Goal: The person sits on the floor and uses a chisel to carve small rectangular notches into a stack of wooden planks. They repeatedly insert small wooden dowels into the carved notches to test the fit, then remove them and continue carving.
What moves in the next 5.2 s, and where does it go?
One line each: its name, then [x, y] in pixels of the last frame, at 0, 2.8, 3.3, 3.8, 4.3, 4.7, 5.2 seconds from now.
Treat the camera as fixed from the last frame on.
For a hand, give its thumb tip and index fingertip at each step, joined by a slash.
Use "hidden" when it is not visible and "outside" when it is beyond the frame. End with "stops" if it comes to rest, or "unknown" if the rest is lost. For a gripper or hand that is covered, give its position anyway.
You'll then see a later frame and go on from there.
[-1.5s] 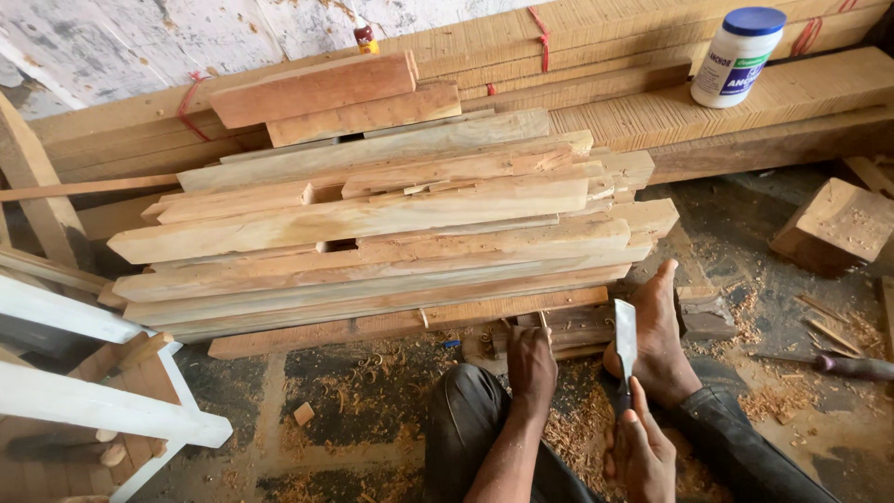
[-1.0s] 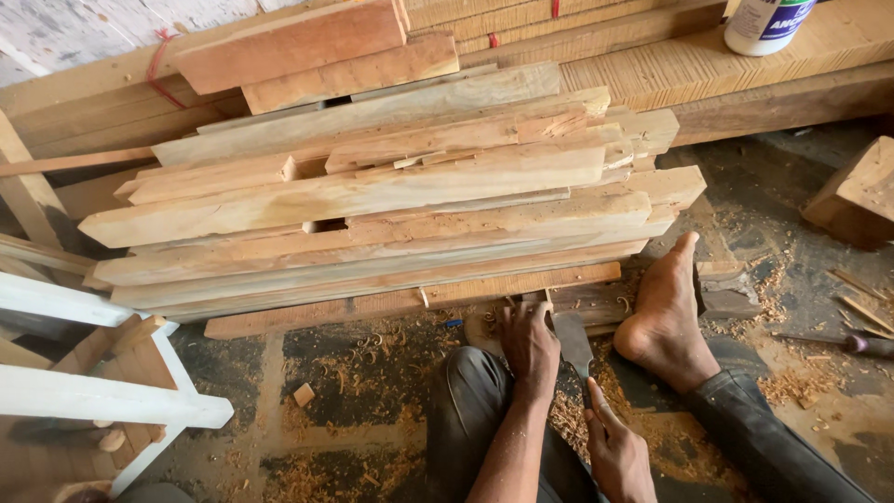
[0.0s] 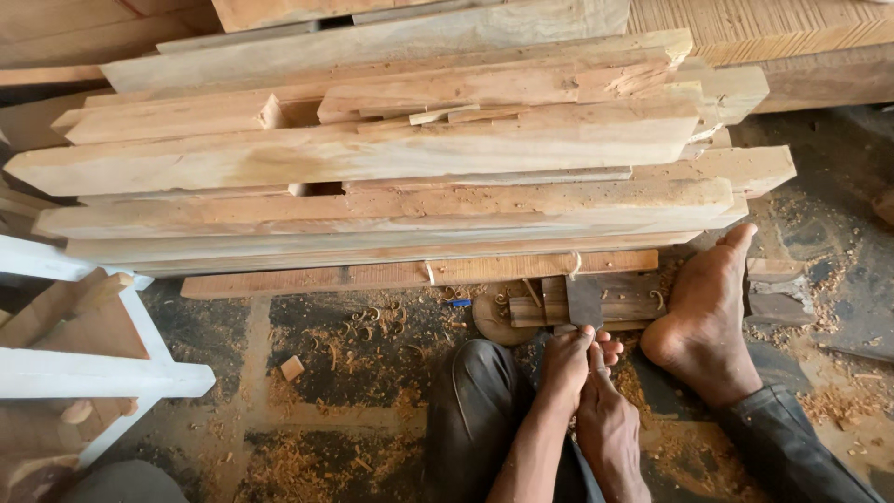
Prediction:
wide chisel with wooden handle: [592, 345] [619, 381] [619, 381] [616, 375] [614, 370] [611, 389] [612, 383]
small wooden dowel: hidden outside outside [575, 289] stops
right hand: [585, 383]/[593, 352] outside outside [572, 300]/[583, 301] [606, 417]/[637, 411] [612, 432]/[630, 400] [613, 433]/[630, 397]

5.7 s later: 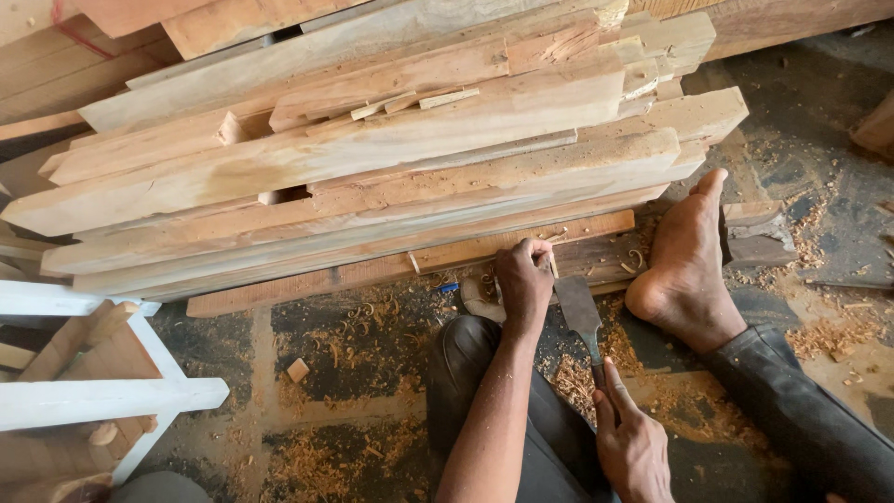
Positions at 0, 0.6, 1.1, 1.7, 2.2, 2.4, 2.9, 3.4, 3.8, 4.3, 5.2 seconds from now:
wide chisel with wooden handle: [594, 352] [590, 339] [578, 311] [622, 327] [594, 343] [591, 340] [580, 318] [582, 308] [601, 332] [580, 331] [599, 328]
small wooden dowel: [553, 264] [552, 258] [548, 255] [544, 251] [549, 252] [550, 253] [548, 254] [548, 254] [548, 254] [548, 254] [538, 251]
left hand: [544, 255]/[547, 252] [583, 319]/[611, 338] [567, 290]/[588, 302] [542, 281]/[549, 266] [543, 286]/[546, 262] [548, 283]/[547, 267] [564, 298]/[588, 309] [553, 282]/[569, 299] [571, 300]/[585, 312] [566, 303]/[586, 311] [537, 259]/[528, 264]
right hand: [598, 396]/[611, 360] [595, 384]/[604, 347] [584, 348]/[594, 316] [619, 371]/[635, 343] [596, 385]/[610, 352] [595, 385]/[607, 351] [584, 365]/[597, 333] [591, 344]/[596, 315] [603, 374]/[618, 343] [585, 371]/[600, 338] [600, 365]/[615, 335]

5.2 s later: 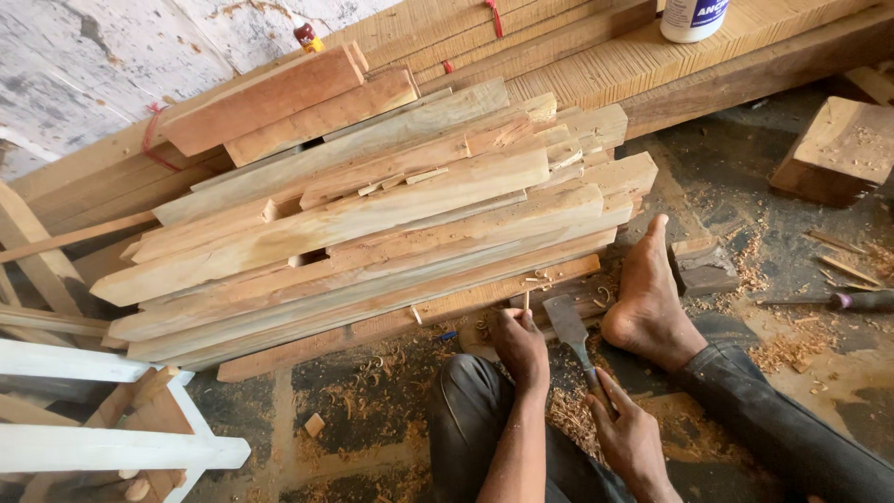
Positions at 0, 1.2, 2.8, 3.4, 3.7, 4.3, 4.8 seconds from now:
small wooden dowel: [527, 302] [385, 189] [404, 171] stops
small wooden dowel: hidden hidden hidden [573, 322] [580, 294] [601, 283] [548, 308]
left hand: [525, 308]/[518, 314] [396, 211]/[396, 198] [543, 331]/[551, 295] [517, 342]/[501, 306] [529, 335]/[543, 285] [533, 333]/[541, 288] [523, 337]/[495, 305]
right hand: [592, 401]/[603, 372] [579, 411]/[582, 378] outside [572, 332]/[582, 331] [572, 304]/[582, 303] [588, 295]/[600, 300] [543, 316]/[558, 317]

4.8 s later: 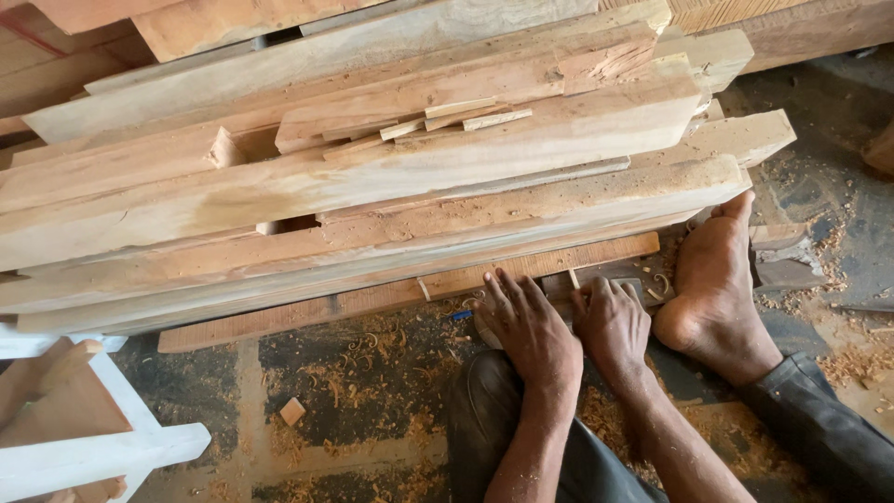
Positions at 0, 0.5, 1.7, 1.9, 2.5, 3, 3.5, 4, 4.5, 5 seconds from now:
wide chisel with wooden handle: [636, 365] [635, 362] [615, 379] [612, 365] [634, 351] [610, 364] [600, 343] [652, 364] [636, 377] [618, 382]
left hand: [551, 319]/[520, 279] [574, 307]/[566, 289] [597, 355]/[622, 363] [594, 342]/[619, 349] [619, 338]/[640, 342] [593, 345]/[621, 352] [581, 309]/[608, 319] [570, 304]/[576, 287] [566, 300]/[565, 285] [553, 302]/[561, 286]
right hand: [573, 294]/[591, 296] [622, 407]/[657, 399] [628, 425]/[629, 385] [623, 407]/[624, 368] [636, 401]/[645, 360] [618, 412]/[621, 375] [605, 368]/[612, 333] [652, 394]/[645, 357] [634, 405]/[638, 370] [623, 412]/[628, 377]

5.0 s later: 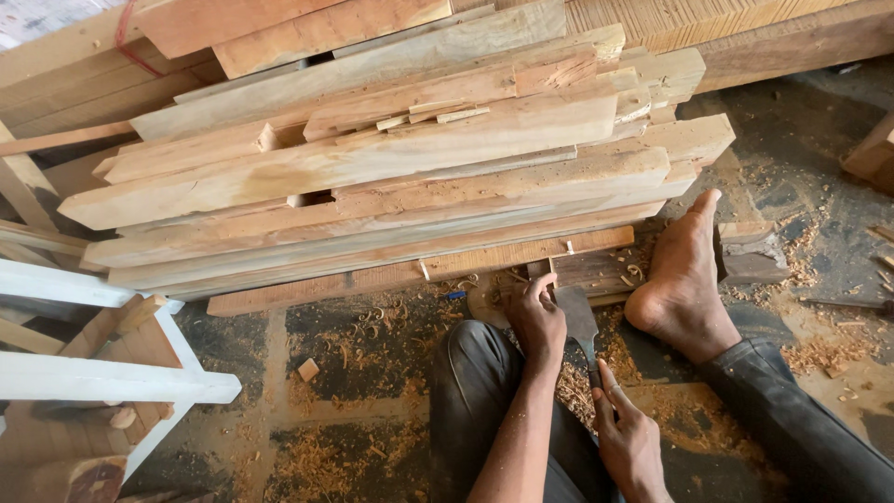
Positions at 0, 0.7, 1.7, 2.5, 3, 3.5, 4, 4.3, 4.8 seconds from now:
wide chisel with wooden handle: [591, 361] [580, 328] [588, 353] [612, 339] [598, 325] [621, 314] [599, 344] [574, 341] [579, 344]
small wooden dowel: [552, 271] hidden [556, 271] [556, 271] [512, 269] [518, 263] [522, 266] [533, 265] [530, 267]
left hand: [543, 293]/[550, 278] [572, 308]/[592, 320] [581, 336]/[603, 341] [560, 293]/[556, 297] [519, 273]/[506, 271] [517, 272]/[512, 270] [523, 274]/[518, 272] [532, 274]/[529, 273] [531, 272]/[527, 271]
right hand: [597, 391]/[606, 362] [586, 365]/[593, 340] [595, 390]/[603, 361] [612, 365]/[613, 341] [595, 353]/[610, 328] [607, 332]/[622, 314] [593, 365]/[606, 348] [577, 361]/[590, 341] [581, 362]/[593, 342]

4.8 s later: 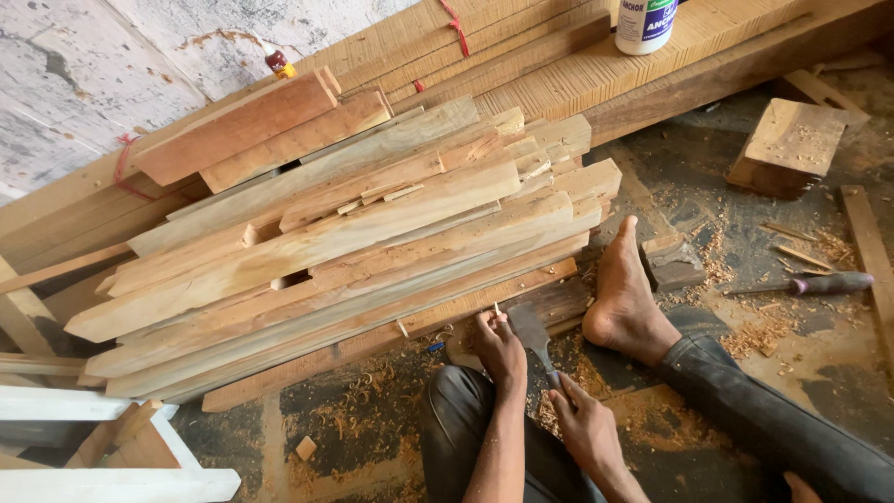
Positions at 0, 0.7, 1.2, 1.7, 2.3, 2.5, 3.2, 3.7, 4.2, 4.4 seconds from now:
wide chisel with wooden handle: [552, 373] [576, 373] [554, 349] [552, 353] [550, 360] [549, 359] [554, 365] stops
small wooden dowel: [497, 312] [529, 297] [490, 308] [471, 299] [335, 203] [335, 206] hidden hidden hidden hidden
left hand: [498, 315]/[495, 316] [525, 300]/[519, 288] [490, 314]/[487, 312] [461, 307]/[459, 298] [327, 211]/[325, 201] [321, 215]/[322, 205] [422, 334]/[420, 327] unknown
right hand: [556, 389]/[565, 369] [573, 398]/[584, 383] [557, 363]/[566, 346] [558, 377]/[567, 356] [556, 393]/[567, 374] [557, 394]/[568, 375] [612, 410]/[627, 386] outside outside outside

